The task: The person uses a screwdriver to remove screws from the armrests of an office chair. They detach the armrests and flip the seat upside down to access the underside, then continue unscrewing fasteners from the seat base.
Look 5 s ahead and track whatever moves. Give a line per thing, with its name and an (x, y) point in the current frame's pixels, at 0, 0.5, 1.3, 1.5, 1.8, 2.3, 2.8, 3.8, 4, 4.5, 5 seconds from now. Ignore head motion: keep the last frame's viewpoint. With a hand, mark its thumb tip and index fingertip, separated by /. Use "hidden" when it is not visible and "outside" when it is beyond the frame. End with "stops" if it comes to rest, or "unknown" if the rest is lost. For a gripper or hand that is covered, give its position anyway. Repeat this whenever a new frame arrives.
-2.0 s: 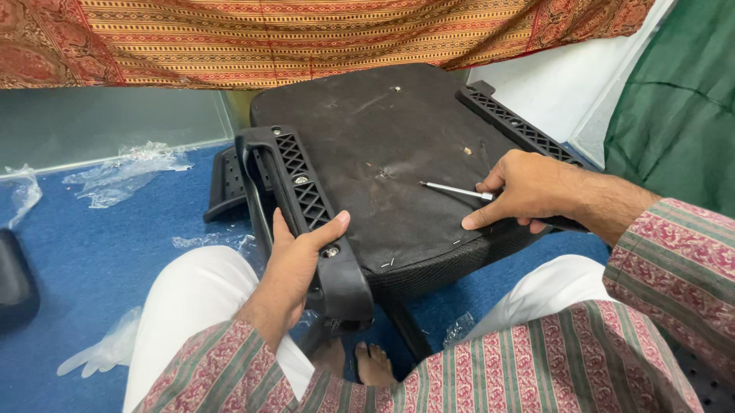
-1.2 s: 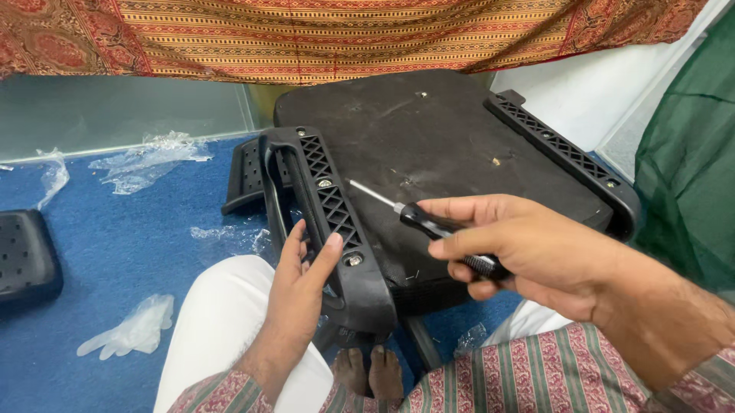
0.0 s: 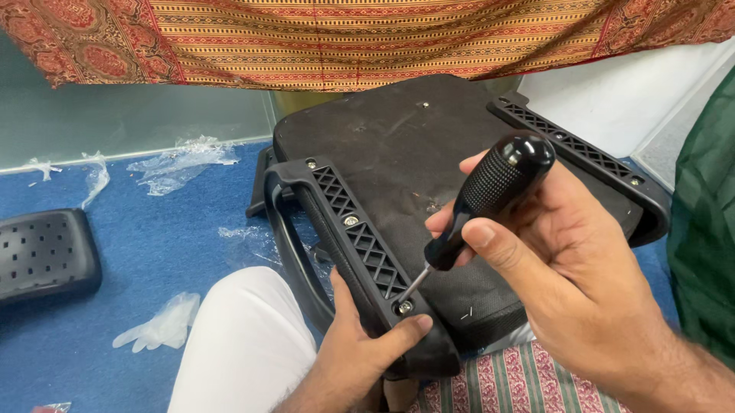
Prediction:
black-handled screwdriver: (469, 218) (464, 215) (458, 230) (451, 231) (448, 231) (451, 226) (456, 230) (453, 230) (446, 232) (458, 239) (479, 285)
black office chair seat with armrests: (446, 201) (448, 200) (451, 204) (451, 205) (452, 205) (452, 204) (455, 204) (452, 204) (451, 204) (456, 216) (462, 235)
left hand: (419, 319)/(352, 254) (421, 316)/(354, 249) (424, 311)/(350, 254) (424, 310)/(351, 254) (424, 312)/(354, 252) (425, 309)/(354, 259) (428, 310)/(350, 265) (429, 314)/(351, 254) (428, 314)/(350, 256) (433, 338)/(352, 283) (380, 320)/(352, 264)
right hand: (477, 231)/(468, 174) (473, 228)/(460, 168) (463, 240)/(445, 184) (459, 239)/(438, 182) (452, 240)/(432, 191) (452, 236)/(439, 200) (455, 237)/(442, 191) (454, 240)/(440, 192) (446, 243)/(432, 205) (456, 243)/(430, 209) (489, 258)/(454, 236)

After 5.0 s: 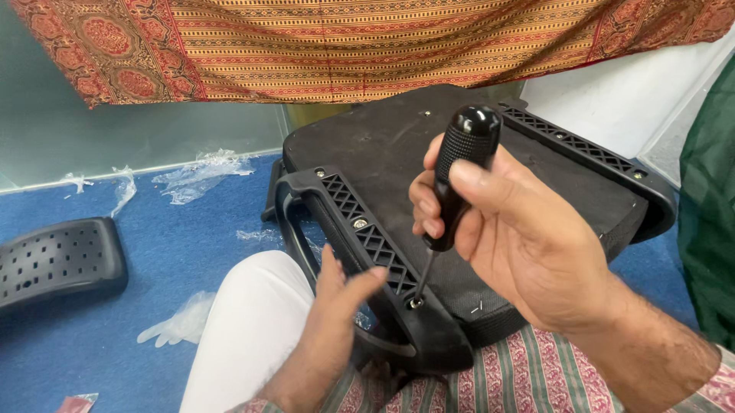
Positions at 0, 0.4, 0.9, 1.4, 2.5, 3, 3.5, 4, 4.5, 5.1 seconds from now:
black-handled screwdriver: (450, 202) (451, 206) (439, 207) (424, 207) (430, 208) (431, 214) (426, 215) (432, 216) (441, 219) (456, 231)
left hand: (382, 273)/(358, 235) (427, 287)/(431, 255) (436, 276)/(435, 266) (382, 219)/(391, 202) (434, 238)/(435, 188) (439, 243)/(447, 195) (433, 243)/(444, 198) (438, 260)/(425, 216) (419, 299)/(403, 276) (374, 245)/(387, 269)
right hand: (454, 175)/(431, 168) (410, 150)/(440, 202) (444, 104)/(426, 172) (406, 148)/(401, 122) (459, 135)/(419, 119) (447, 140)/(411, 123) (453, 145)/(416, 118) (446, 152)/(428, 120) (481, 139)/(436, 140) (484, 68)/(472, 165)

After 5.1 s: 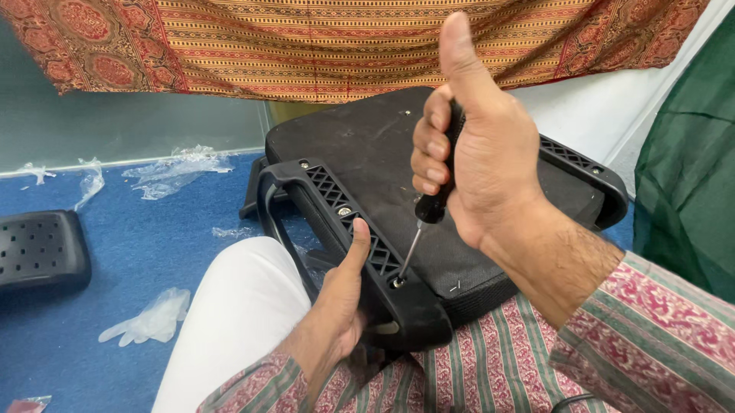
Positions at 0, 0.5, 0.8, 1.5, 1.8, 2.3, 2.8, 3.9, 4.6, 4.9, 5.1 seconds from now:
black-handled screwdriver: (438, 187) (404, 190) (413, 182) (464, 187) (473, 188) (444, 135) (412, 134) (369, 126) (392, 128) (385, 140) (379, 136)
black office chair seat with armrests: (428, 200) (425, 197) (426, 198) (426, 196) (424, 197) (421, 196) (416, 192) stops
left hand: (357, 222)/(368, 253) (353, 221)/(378, 254) (355, 221)/(357, 261) (358, 226)/(377, 265) (374, 235)/(365, 266) (391, 236)/(379, 279) (366, 223)/(386, 244) (352, 217)/(369, 241) (357, 220)/(344, 248) (361, 165)/(372, 157) (374, 146)/(386, 127)
right hand: (466, 30)/(453, 127) (369, 127)/(408, 168) (412, 47)/(402, 113) (496, 89)/(498, 154) (545, 78)/(490, 160) (527, 25)/(475, 113) (418, 37)/(420, 109) (361, 29)/(356, 77) (392, 43)/(403, 97) (369, 45)/(378, 101) (366, 40)/(361, 89)

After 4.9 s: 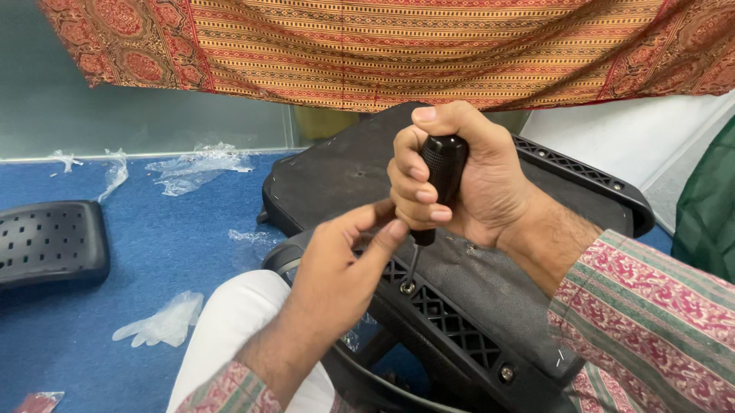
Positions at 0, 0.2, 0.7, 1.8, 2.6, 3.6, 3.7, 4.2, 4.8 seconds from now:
black-handled screwdriver: (432, 209) (427, 208) (429, 200) (429, 203) (426, 207) (432, 192) stops
left hand: (401, 229)/(412, 216) (419, 214)/(433, 190) (438, 221)/(436, 185) (439, 230)/(444, 193) (437, 233)/(446, 199) (433, 228)/(435, 191) stops
right hand: (428, 112)/(431, 174) (425, 107)/(413, 157) (425, 123)/(429, 120) (444, 157)/(428, 121) (439, 169)/(416, 139) (449, 143)/(436, 111) (455, 139)/(437, 111) (448, 142)/(438, 104) (443, 159)/(446, 111)

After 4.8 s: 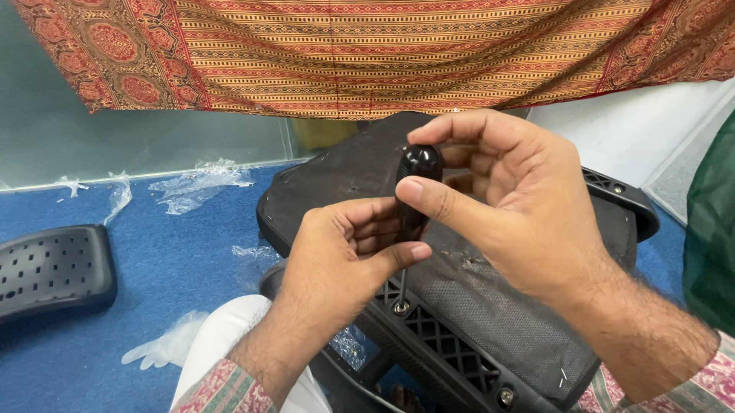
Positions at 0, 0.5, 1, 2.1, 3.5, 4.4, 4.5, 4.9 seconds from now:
left hand: (422, 250)/(420, 210) (418, 247)/(422, 207) (427, 257)/(435, 218) (411, 245)/(417, 203) (416, 256)/(417, 207) (424, 251)/(429, 210) stops
right hand: (417, 191)/(418, 141) (422, 183)/(423, 141) (421, 170)/(425, 139) (407, 172)/(409, 142) (420, 164)/(419, 131) (415, 177)/(417, 146) (407, 173)/(413, 144) (411, 168)/(420, 145)

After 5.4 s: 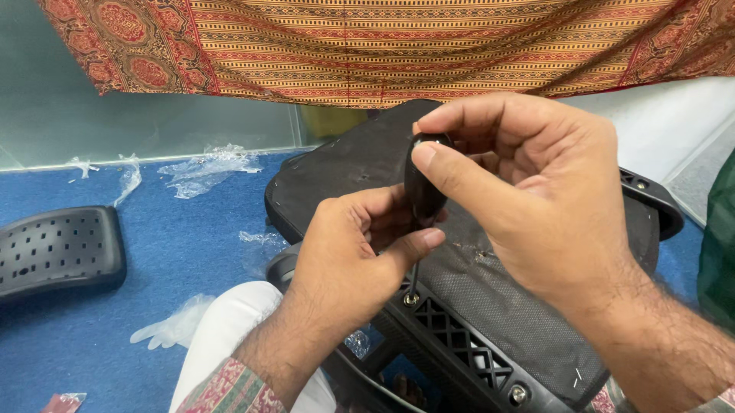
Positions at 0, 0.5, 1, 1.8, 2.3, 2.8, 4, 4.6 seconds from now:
right hand: (428, 153)/(428, 130) (425, 154)/(419, 136) (417, 157)/(418, 124) (431, 150)/(435, 131) (423, 156)/(418, 126) (420, 158)/(423, 126) (446, 146)/(443, 108) (436, 146)/(435, 116)

